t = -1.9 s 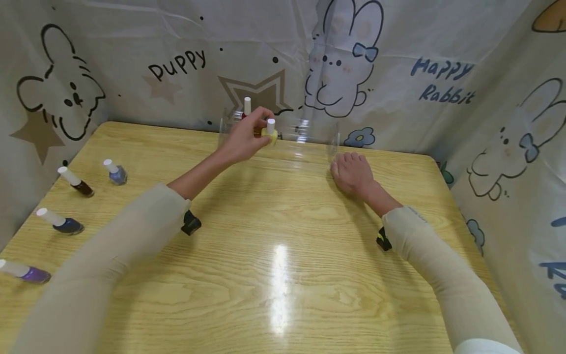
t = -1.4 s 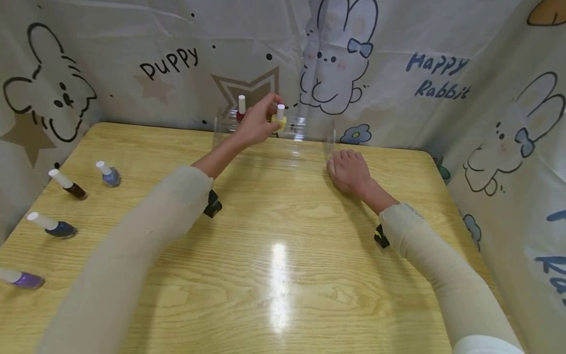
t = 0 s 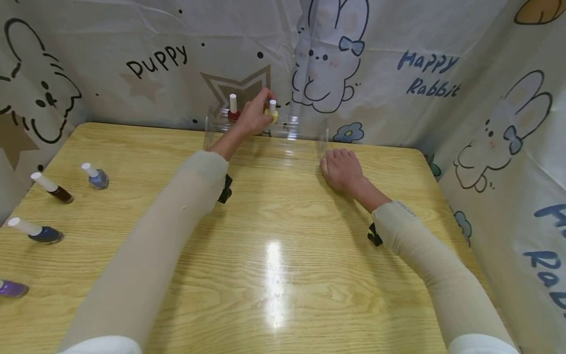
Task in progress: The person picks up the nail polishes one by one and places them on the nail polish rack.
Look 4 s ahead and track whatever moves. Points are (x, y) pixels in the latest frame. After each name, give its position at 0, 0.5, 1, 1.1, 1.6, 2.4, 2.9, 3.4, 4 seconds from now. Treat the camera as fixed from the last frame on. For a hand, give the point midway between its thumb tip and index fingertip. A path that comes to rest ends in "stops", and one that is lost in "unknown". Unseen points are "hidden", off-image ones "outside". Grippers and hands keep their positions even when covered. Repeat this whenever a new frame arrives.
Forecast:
left hand: (274, 112) (274, 115) (273, 115) (272, 115) (271, 114) (263, 104) (226, 107) (183, 114) (108, 138)

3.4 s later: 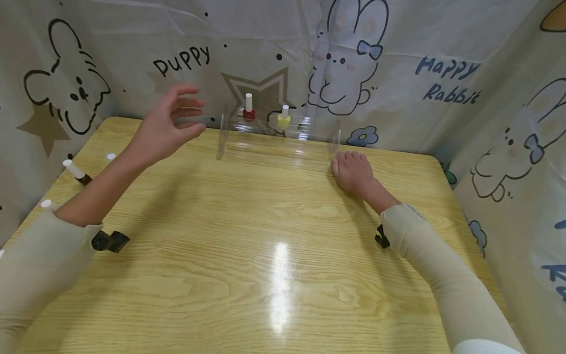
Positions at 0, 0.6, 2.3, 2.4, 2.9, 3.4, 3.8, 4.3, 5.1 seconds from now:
purple nail polish bottle: (36, 263) (36, 263) (36, 263) (36, 263) (36, 263) (36, 263) (25, 263) (30, 261) (42, 251)
left hand: (205, 111) (136, 132) unknown

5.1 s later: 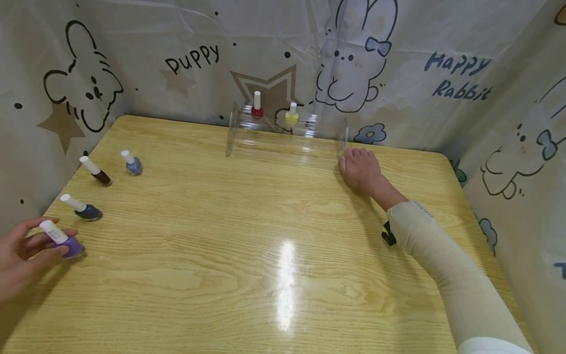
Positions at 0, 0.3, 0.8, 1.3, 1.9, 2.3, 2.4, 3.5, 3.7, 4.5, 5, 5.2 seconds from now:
purple nail polish bottle: (65, 242) (71, 235) (106, 221) (139, 200) (180, 179) (203, 173) (208, 170) (263, 153) (275, 147) (308, 132) (322, 119) (326, 112)
left hand: (69, 230) (79, 223) (115, 212) (147, 193) (185, 171) (208, 164) (213, 162) (268, 147) (279, 142) (311, 128) (325, 116) (328, 109)

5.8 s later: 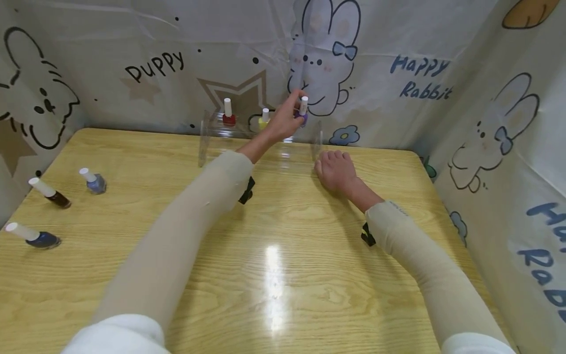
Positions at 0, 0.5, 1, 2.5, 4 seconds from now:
left hand: (305, 111) (305, 112) (303, 115) (302, 118) (258, 128)

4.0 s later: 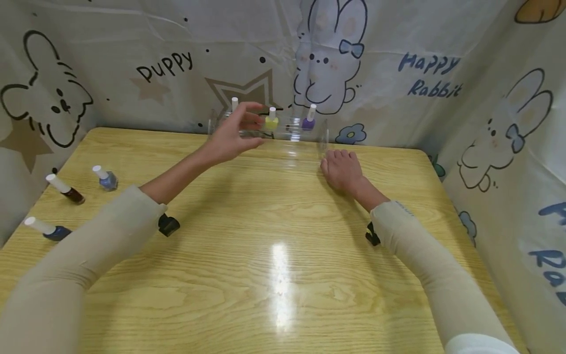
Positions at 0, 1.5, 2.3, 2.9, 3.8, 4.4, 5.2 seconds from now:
left hand: (264, 127) (150, 141) (90, 158) (48, 177) (39, 202) (60, 211) (60, 219)

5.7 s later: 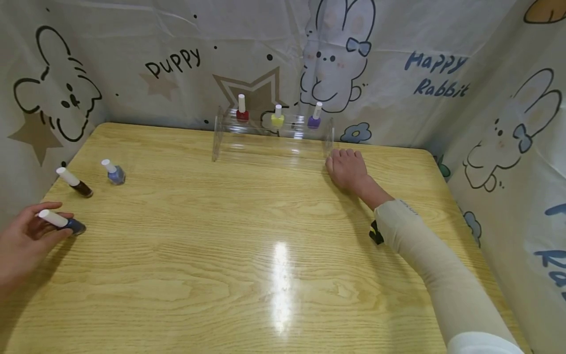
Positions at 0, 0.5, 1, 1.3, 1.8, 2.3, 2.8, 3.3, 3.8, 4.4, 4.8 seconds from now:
dark navy nail polish bottle: (65, 223) (78, 215) (89, 205) (102, 196) (137, 173) (169, 153) (190, 142) (212, 133) (224, 125) (237, 119) (239, 119)
left hand: (74, 212) (85, 206) (97, 197) (110, 190) (140, 165) (172, 148) (193, 137) (215, 128) (227, 123) (239, 118) (242, 118)

